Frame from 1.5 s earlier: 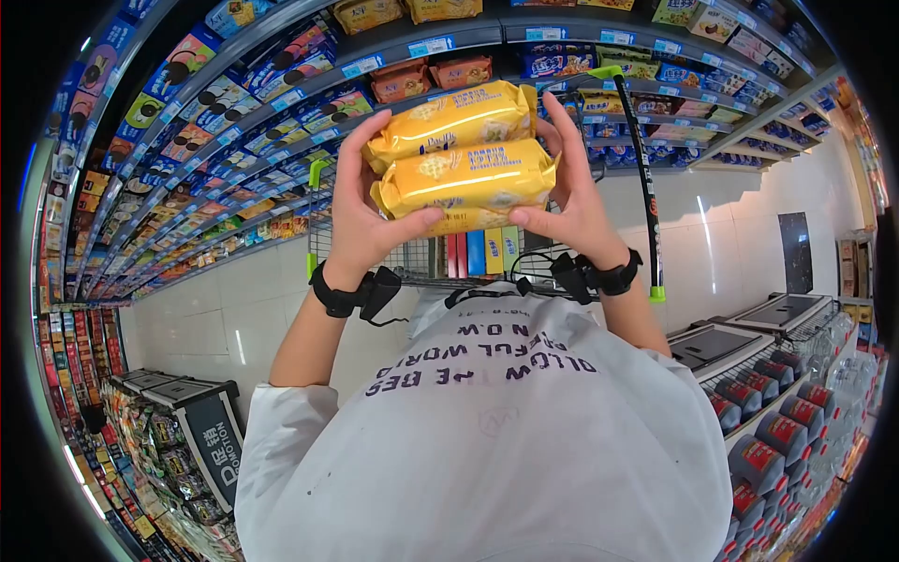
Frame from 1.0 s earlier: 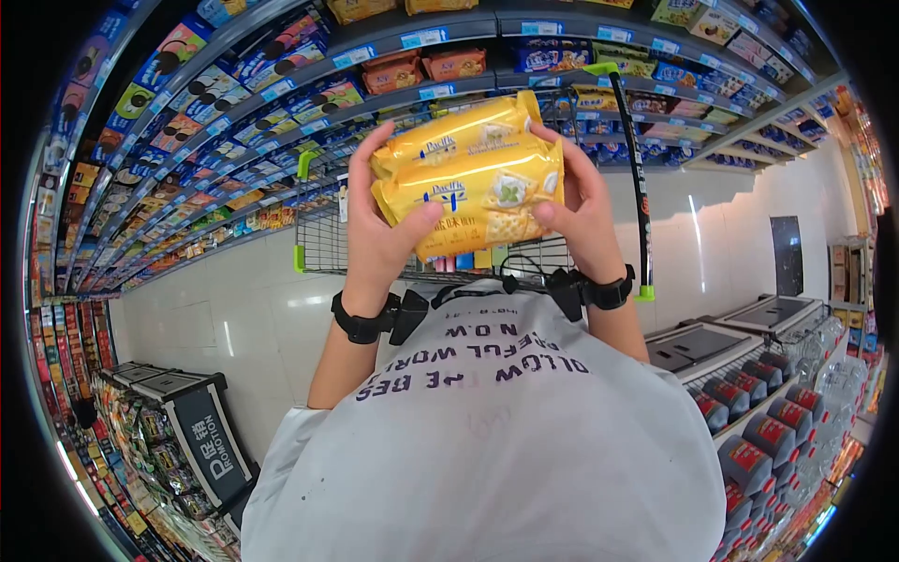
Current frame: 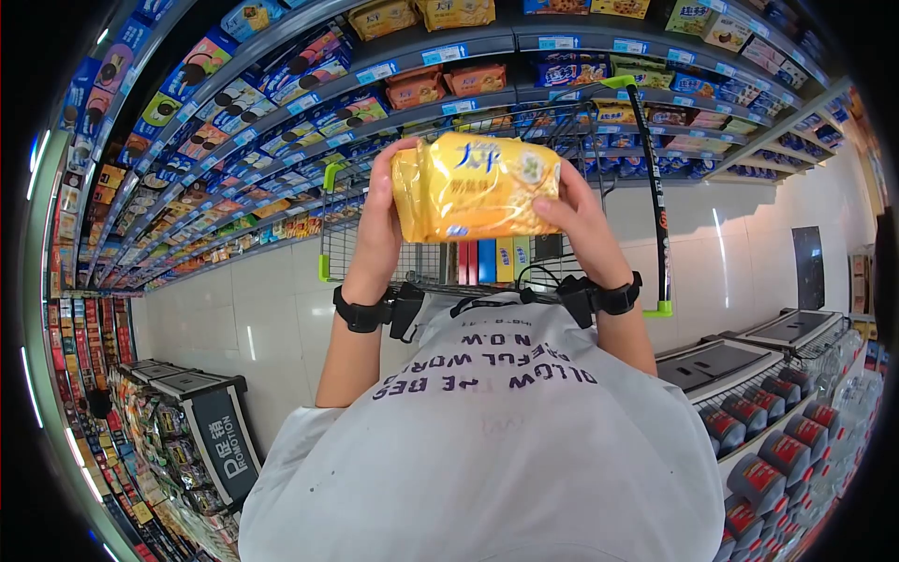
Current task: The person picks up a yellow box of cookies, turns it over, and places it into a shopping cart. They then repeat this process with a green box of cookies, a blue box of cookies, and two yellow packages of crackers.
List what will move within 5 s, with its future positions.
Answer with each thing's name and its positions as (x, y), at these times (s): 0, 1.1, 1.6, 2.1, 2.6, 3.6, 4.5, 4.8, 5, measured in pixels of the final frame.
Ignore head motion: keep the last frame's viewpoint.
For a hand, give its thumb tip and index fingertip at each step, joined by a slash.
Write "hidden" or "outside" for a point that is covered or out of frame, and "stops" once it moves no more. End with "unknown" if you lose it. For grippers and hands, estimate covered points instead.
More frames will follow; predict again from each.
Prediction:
yellow cracker pack: (407, 194) (458, 171) (411, 172) (421, 187) (425, 190) (315, 172) (325, 200) (327, 192) (326, 183)
yellow cracker pack: (485, 185) (531, 181) (557, 169) (547, 187) (496, 189) (322, 189) (365, 182) (353, 164) (356, 154)
left hand: (399, 172)/(407, 136) (464, 201)/(442, 135) (376, 196)/(361, 156) (380, 205)/(381, 169) (388, 185)/(429, 165) (316, 183)/(356, 171) (311, 215)/(329, 195) (310, 208)/(336, 188) (312, 206)/(337, 181)
right hand: (537, 199)/(534, 156) (560, 193)/(547, 160) (598, 184)/(603, 150) (586, 192)/(596, 148) (509, 209)/(523, 150) (329, 234)/(335, 151) (365, 167)/(390, 140) (372, 163)/(380, 146) (374, 187)/(388, 135)

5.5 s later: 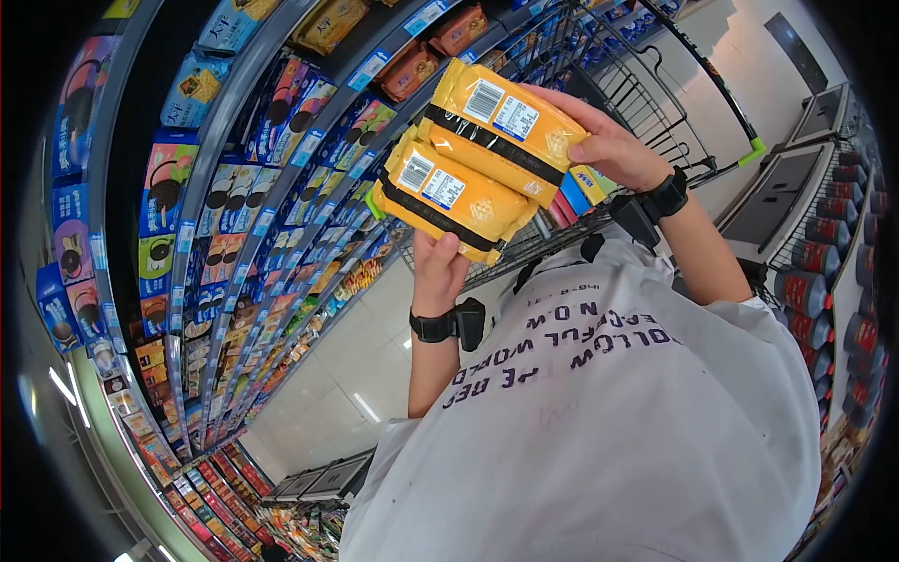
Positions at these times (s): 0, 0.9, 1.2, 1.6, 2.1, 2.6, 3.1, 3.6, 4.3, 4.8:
yellow cracker pack: (449, 200) (511, 227) (514, 222) (502, 222) (494, 216) (492, 210) (528, 217) (505, 188) (467, 182) (482, 194)
yellow cracker pack: (503, 129) (535, 146) (540, 149) (546, 157) (558, 176) (545, 186) (513, 166) (538, 165) (540, 142) (534, 139)
left hand: (447, 235)/(447, 191) (500, 264)/(492, 216) (483, 243)/(487, 209) (469, 238)/(483, 205) (449, 209)/(486, 200) (452, 200)/(490, 183) (529, 201)/(470, 145) (491, 204)/(496, 175) (474, 199)/(439, 176) (471, 204)/(449, 180)
right hand: (572, 153)/(526, 89) (615, 155)/(561, 109) (611, 159)/(563, 117) (596, 141)/(571, 127) (586, 144)/(563, 147) (561, 169)/(554, 128) (562, 188)/(544, 163) (584, 155)/(540, 147) (556, 184)/(571, 111) (558, 184)/(564, 101)

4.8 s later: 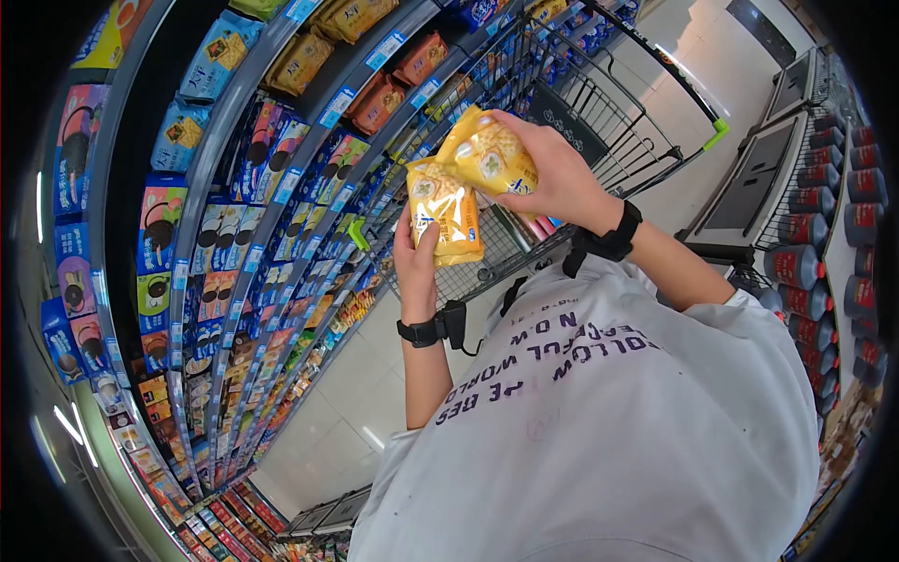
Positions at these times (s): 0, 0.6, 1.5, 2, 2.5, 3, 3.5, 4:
yellow cracker pack: (444, 214) (456, 233) (459, 262) (453, 247) (449, 237) (494, 240) (498, 240) (442, 275)
yellow cracker pack: (487, 155) (483, 190) (488, 213) (439, 225) (469, 235) (513, 236) stops
left hand: (433, 224)/(414, 203) (446, 222)/(436, 204) (433, 224)/(442, 219) (414, 246)/(382, 214) (440, 230)/(421, 229) (484, 228)/(484, 230) (486, 230)/(478, 226) (416, 263)/(423, 260)
right hand: (507, 193)/(500, 114) (508, 219)/(462, 162) (499, 197)/(505, 186) (465, 225)/(463, 170) (445, 231)/(462, 198) (493, 243)/(495, 228) (523, 225)/(532, 228) (570, 228)/(559, 224)

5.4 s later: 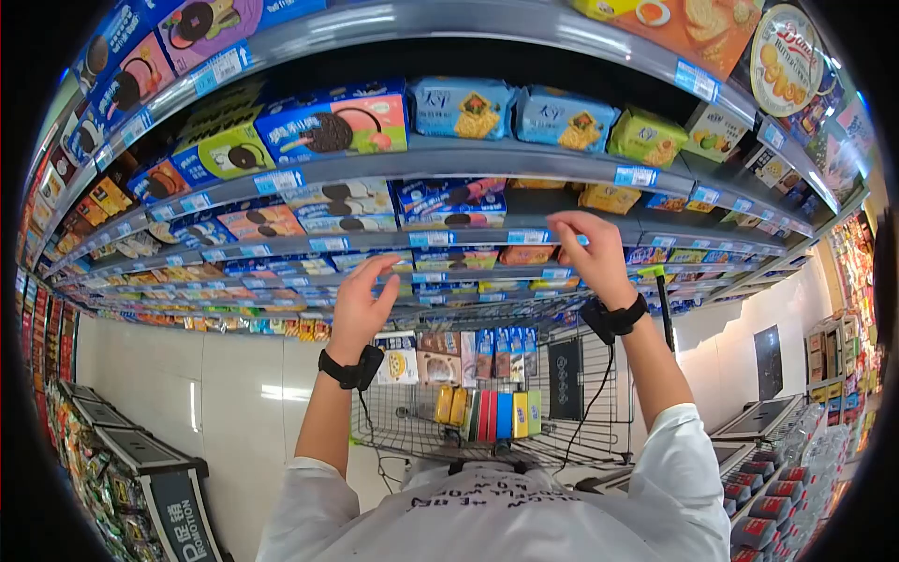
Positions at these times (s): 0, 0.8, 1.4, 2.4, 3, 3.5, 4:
light blue cracker pack: (461, 108) (475, 110) (501, 91) (636, 265) (656, 296) (656, 311) (662, 310)
left hand: (395, 276)/(396, 261) (436, 113)/(440, 77) (477, 105)/(476, 64) (649, 406)/(637, 409) (617, 360)/(616, 340) (642, 423)/(639, 412) (652, 422)/(648, 411)
right hand: (560, 230)/(554, 226) (576, 112)/(564, 101) (599, 156)/(577, 146) (662, 303)/(674, 278) (692, 328)/(672, 320) (688, 342)/(673, 330) (691, 341)/(682, 328)

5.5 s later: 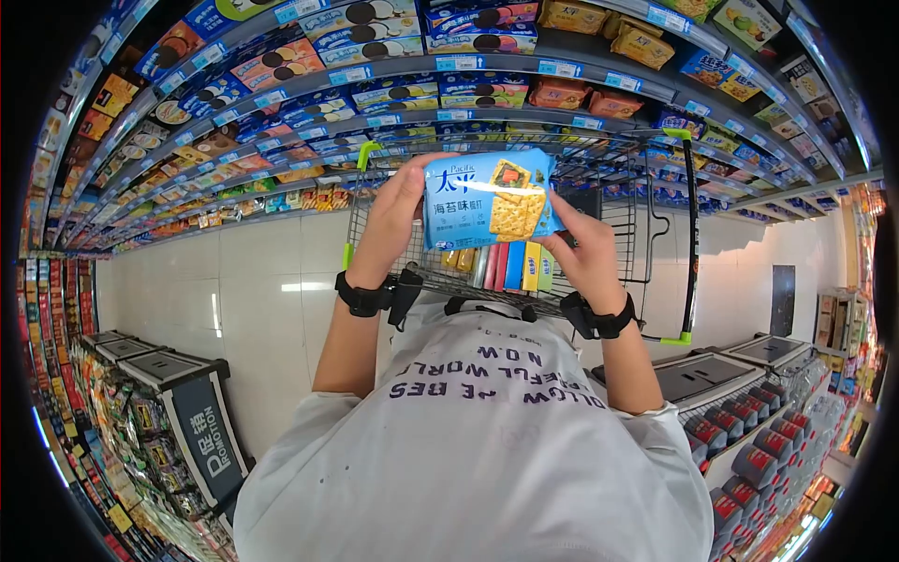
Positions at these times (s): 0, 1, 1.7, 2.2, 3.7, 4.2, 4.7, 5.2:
light blue cracker pack: (487, 200) (492, 210) (468, 222) (471, 223) (488, 241) (512, 250) (521, 254) (535, 255)
left hand: (412, 162)/(448, 155) (431, 187)/(449, 176) (406, 208)/(425, 191) (415, 205)/(431, 194) (431, 211)/(447, 234) (454, 222)/(463, 250) (469, 218)/(468, 257) (483, 211)/(477, 251)
right hand: (540, 237)/(548, 186) (532, 249)/(549, 210) (514, 256)/(527, 217) (513, 263)/(532, 228) (559, 243)/(545, 272) (583, 248)/(565, 274) (588, 254)/(572, 282) (592, 256)/(589, 283)

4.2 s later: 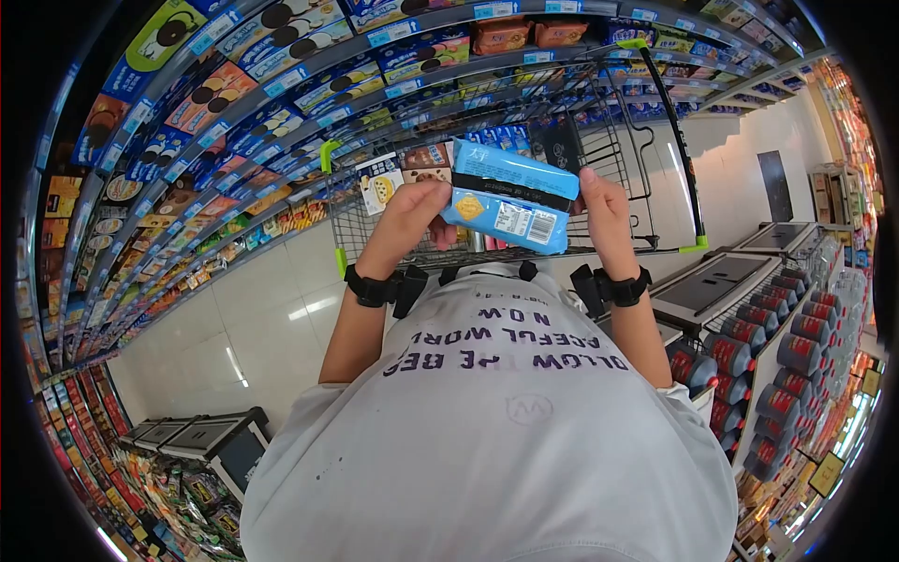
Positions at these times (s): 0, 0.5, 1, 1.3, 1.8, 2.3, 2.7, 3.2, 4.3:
light blue cracker pack: (511, 195) (522, 197) (536, 194) (536, 173) (526, 161) (499, 171) (491, 161) (492, 161) (453, 174)
left hand: (441, 184)/(459, 211) (454, 177)/(466, 218) (468, 164)/(474, 209) (473, 163)/(482, 186) (476, 179)/(482, 179) (423, 147)/(446, 171) (418, 162)/(421, 194) (419, 149)/(426, 199) (409, 177)/(415, 193)
right hand: (585, 171)/(573, 205) (592, 176)/(583, 211) (594, 179)/(599, 208) (601, 170)/(599, 161) (577, 171)/(571, 156) (568, 181)/(562, 155) (548, 163)/(540, 142) (552, 160)/(538, 154) (484, 197)/(484, 172)

